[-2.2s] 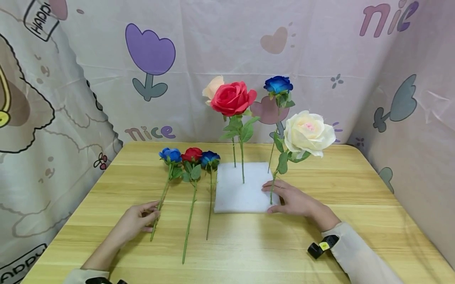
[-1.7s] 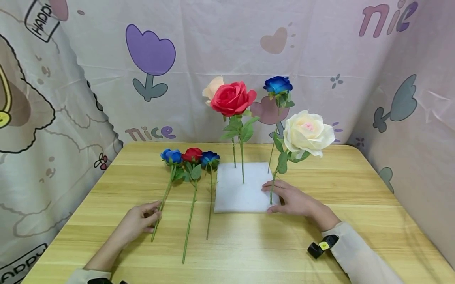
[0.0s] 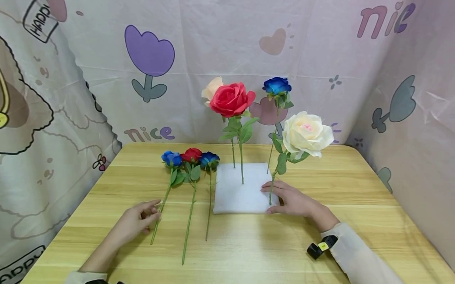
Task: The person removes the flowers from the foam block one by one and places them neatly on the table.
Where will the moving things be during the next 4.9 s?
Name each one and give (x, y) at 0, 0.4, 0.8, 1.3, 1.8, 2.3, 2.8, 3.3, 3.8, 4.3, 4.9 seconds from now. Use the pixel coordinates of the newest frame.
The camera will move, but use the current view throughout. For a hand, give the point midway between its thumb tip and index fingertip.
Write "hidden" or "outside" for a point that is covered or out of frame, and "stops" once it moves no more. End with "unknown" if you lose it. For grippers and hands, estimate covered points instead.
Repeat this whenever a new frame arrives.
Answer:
large white rose: (290, 151) (290, 151) (290, 151) (290, 151) (290, 151) (290, 151) (290, 151) (290, 151) (290, 151) (290, 151) (298, 156)
left hand: (154, 209) (154, 204) (166, 197) (187, 192) (203, 187) (217, 186) (238, 190) (251, 194) (262, 196) (267, 197) (270, 197)

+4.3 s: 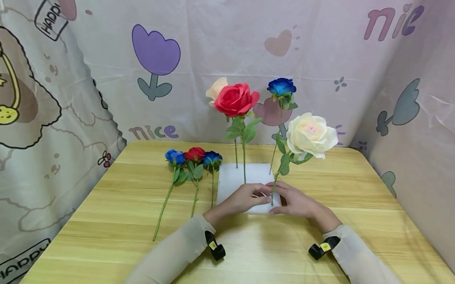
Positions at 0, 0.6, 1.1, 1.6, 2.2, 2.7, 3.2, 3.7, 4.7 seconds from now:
large white rose: (294, 152) (301, 157) (299, 154) (295, 149) (287, 130) (285, 127) (279, 129) (251, 133) (203, 138)
left hand: (269, 197) (272, 198) (273, 195) (272, 192) (269, 184) (265, 185) (252, 186) (232, 187) (197, 189)

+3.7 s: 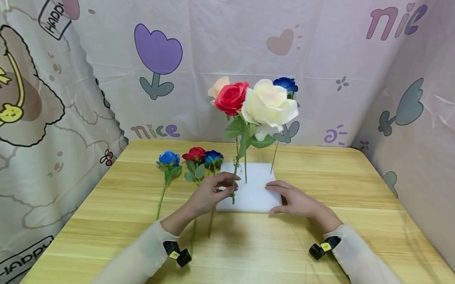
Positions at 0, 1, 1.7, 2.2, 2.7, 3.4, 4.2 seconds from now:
large white rose: (252, 132) (204, 137) (171, 139) (155, 137) (131, 138) (136, 153) (141, 171)
left hand: (233, 186) (198, 187) (173, 189) (156, 190) (142, 190) (130, 196) (127, 209)

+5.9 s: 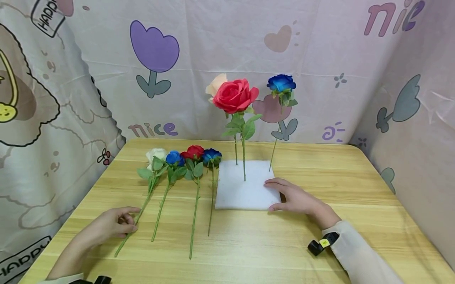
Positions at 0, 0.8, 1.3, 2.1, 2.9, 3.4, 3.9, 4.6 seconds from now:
left hand: (131, 222) (135, 211) (157, 196) (194, 182) (223, 171) (232, 170) (237, 170) (243, 169)

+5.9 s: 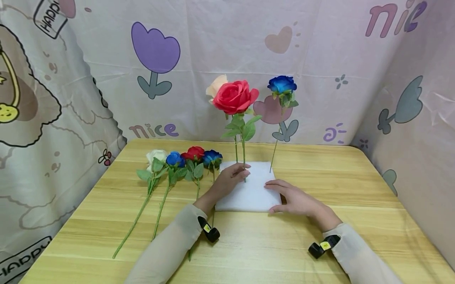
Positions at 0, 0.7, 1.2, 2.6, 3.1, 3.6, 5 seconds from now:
large red rose: (242, 122) (239, 120) (236, 119) (227, 106) (208, 98) (193, 97) (154, 116)
left hand: (245, 171) (244, 169) (243, 169) (239, 161) (223, 156) (206, 158) (151, 174)

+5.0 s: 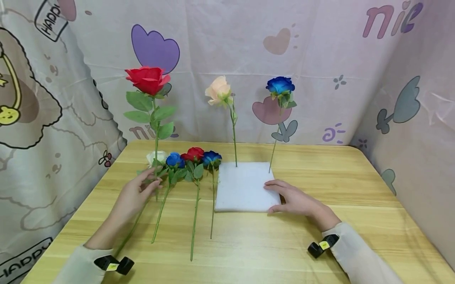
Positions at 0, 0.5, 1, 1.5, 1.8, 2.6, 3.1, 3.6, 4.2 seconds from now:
large red rose: (154, 117) (135, 126) (131, 140) (127, 151) (130, 159) (125, 172) (132, 181) (134, 185) (133, 184)
left hand: (151, 175) (131, 181) (120, 188) (112, 195) (111, 202) (99, 213) (101, 220) (105, 224) (104, 220)

